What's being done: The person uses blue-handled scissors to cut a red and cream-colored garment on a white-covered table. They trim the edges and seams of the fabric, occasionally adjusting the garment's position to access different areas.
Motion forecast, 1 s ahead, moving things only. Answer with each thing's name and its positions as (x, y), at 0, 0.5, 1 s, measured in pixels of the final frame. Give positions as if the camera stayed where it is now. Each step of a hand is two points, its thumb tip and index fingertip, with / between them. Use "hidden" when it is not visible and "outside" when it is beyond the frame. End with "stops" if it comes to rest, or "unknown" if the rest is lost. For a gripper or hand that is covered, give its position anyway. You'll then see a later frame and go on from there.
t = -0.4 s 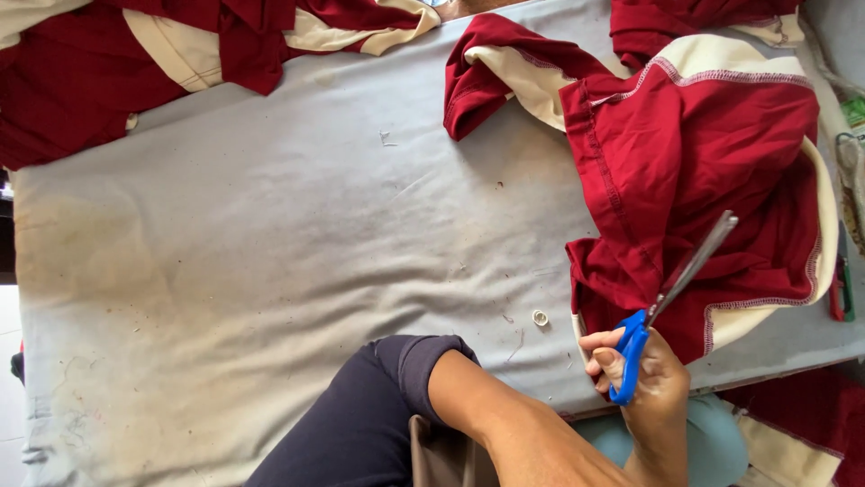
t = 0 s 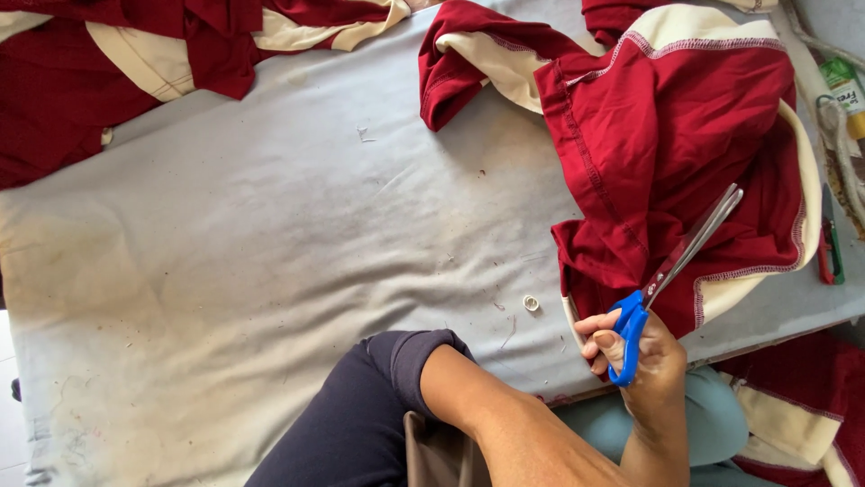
blue-handled scissors: (654, 288) (843, 281) (857, 248)
left hand: (640, 471)/(723, 486) (600, 193)/(659, 206) (578, 183)/(618, 179)
right hand: (600, 331)/(597, 331) (788, 320)/(773, 312) (663, 326)/(675, 329)

